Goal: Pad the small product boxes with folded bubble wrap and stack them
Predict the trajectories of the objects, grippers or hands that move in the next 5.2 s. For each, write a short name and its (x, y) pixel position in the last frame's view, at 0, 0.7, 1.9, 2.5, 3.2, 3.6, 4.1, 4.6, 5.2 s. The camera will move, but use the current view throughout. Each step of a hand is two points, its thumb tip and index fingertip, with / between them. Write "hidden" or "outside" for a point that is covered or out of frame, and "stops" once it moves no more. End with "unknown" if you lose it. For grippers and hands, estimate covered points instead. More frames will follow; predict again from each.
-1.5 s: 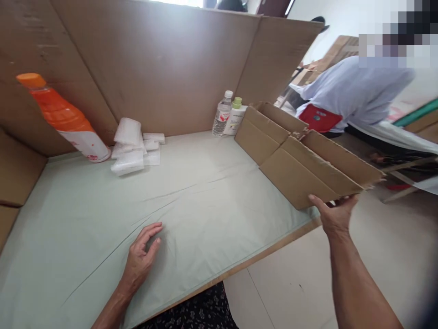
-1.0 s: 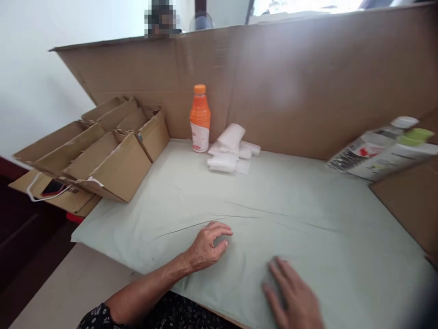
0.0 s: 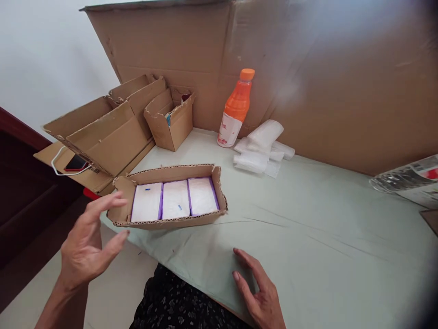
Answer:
cardboard box of tissue packs: (175, 164) (220, 181) (244, 168) (258, 159) (262, 161) (262, 161) (262, 161) (266, 159) (272, 180)
bubble wrap sheet: (266, 134) (266, 134) (352, 178) (337, 213) (310, 223) (312, 252) (244, 238) (254, 242) (253, 241)
right hand: (237, 273)/(235, 253) (244, 225)/(252, 203) (351, 193)/(348, 190) (283, 197)/(285, 178) (323, 233)/(310, 218) (318, 244)/(301, 236) (298, 271)/(291, 256) (279, 191)/(281, 183) (251, 253)/(245, 238)

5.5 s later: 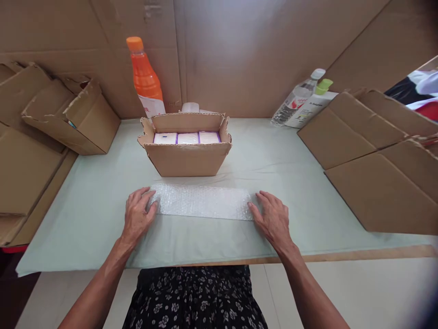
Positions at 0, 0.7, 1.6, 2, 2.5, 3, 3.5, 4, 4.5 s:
cardboard box of tissue packs: (186, 144) (186, 144) (186, 144) (186, 144) (186, 144) (186, 144) (186, 144) (189, 144) (223, 170)
bubble wrap sheet: (203, 201) (196, 205) (196, 204) (199, 208) (200, 177) (187, 140) stops
left hand: (157, 203)/(160, 195) (191, 208)/(186, 190) (173, 204)/(176, 197) (174, 204)/(176, 205) (160, 180)/(159, 171) (161, 141)/(164, 140) (173, 130)/(175, 135) (159, 157)/(153, 145) (182, 182)/(178, 169)
right hand: (251, 203)/(252, 197) (199, 220)/(202, 195) (215, 206)/(212, 200) (214, 204)/(216, 202) (229, 176)/(234, 160) (209, 134)/(208, 137) (204, 130)/(208, 139) (218, 157)/(219, 145) (251, 215)/(276, 176)

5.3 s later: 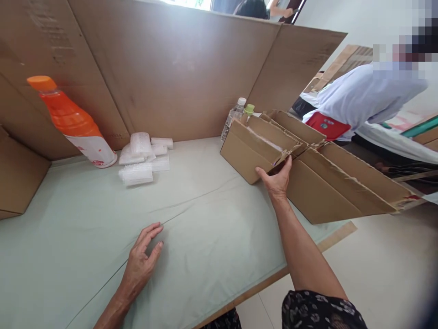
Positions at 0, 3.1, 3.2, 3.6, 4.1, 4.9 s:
cardboard box of tissue packs: (259, 149) (193, 166) stops
cardboard box with blue and white snack bags: (19, 174) (19, 174) (19, 174) (9, 160) (31, 232) (134, 226)
bubble wrap strip: (137, 174) (137, 174) (132, 173) (128, 169) stops
left hand: (160, 242)/(163, 231) outside unknown
right hand: (256, 168)/(289, 153) (154, 177)/(158, 164) (139, 168)/(145, 156) (160, 186)/(162, 175) (162, 186)/(161, 178) (160, 188)/(161, 188)

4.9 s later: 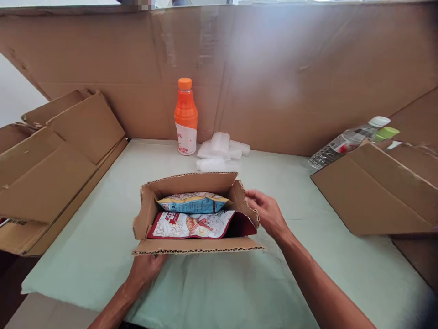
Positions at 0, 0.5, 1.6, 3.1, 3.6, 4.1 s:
cardboard box with blue and white snack bags: (193, 216) (185, 217) (198, 156) stops
bubble wrap strip: (211, 165) (265, 175) (301, 231) (233, 272) (215, 258) (213, 256)
left hand: (168, 245)/(168, 241) (164, 246)/(160, 253) (178, 180)/(171, 169) (209, 309)/(218, 306) outside (195, 267)/(200, 247)
right hand: (242, 196)/(238, 196) (278, 178)/(278, 183) (221, 185)/(223, 169) (239, 245)/(233, 243) (237, 203)/(233, 200) (233, 278)/(229, 250)

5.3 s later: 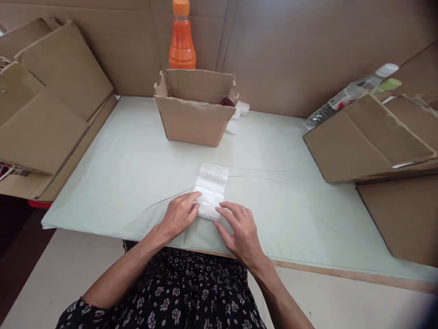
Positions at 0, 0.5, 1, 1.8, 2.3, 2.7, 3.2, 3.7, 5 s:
cardboard box with blue and white snack bags: (196, 108) (196, 108) (196, 108) (196, 108) (196, 108) (196, 108) (198, 107) (199, 107) (209, 167)
bubble wrap strip: (210, 191) (206, 197) (199, 209) (184, 209) (201, 216) (218, 193) (210, 84) (202, 115) (223, 163)
left hand: (194, 204)/(201, 195) (194, 209)/(201, 202) (189, 210)/(193, 199) (175, 213)/(174, 193) (190, 216)/(197, 215) (186, 149)/(192, 132) (175, 121)/(183, 122) (177, 117)/(184, 115) (170, 183)/(162, 176)
right hand: (216, 218)/(212, 206) (214, 219)/(210, 208) (208, 213)/(206, 205) (195, 211)/(191, 204) (212, 218)/(206, 211) (229, 191)/(225, 189) (222, 79)/(219, 81) (207, 106)/(205, 110) (240, 202)/(256, 152)

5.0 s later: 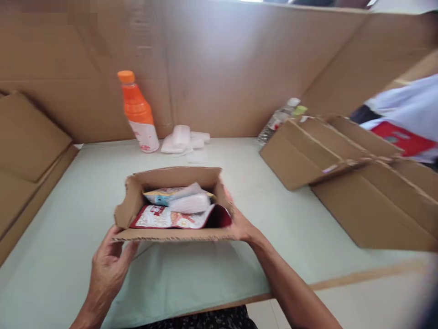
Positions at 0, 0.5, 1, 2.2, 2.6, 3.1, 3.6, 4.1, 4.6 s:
cardboard box with blue and white snack bags: (177, 207) (322, 230) (380, 222) hidden hidden (317, 207) stops
cardboard box with red snack bags: hidden hidden hidden outside (114, 219) (132, 216) (146, 152) (146, 153) (148, 150)
curled bubble wrap piece: (181, 136) (181, 136) (181, 136) (181, 136) (181, 136) (181, 136) (181, 136) (185, 135) (191, 122)
left hand: (135, 236)/(129, 227) (179, 239)/(175, 221) (190, 250)/(189, 240) outside (79, 254)/(101, 236) (100, 259)/(91, 247) (134, 173)/(125, 168) (133, 175)/(123, 168) (130, 177)/(116, 167)
right hand: (212, 240)/(218, 181) (329, 265)/(357, 253) (370, 257)/(409, 260) (163, 200)/(160, 190) (168, 193)/(164, 191) (177, 239)/(172, 216) (177, 178)/(176, 157) (193, 142)/(188, 131) (196, 131)/(192, 120)

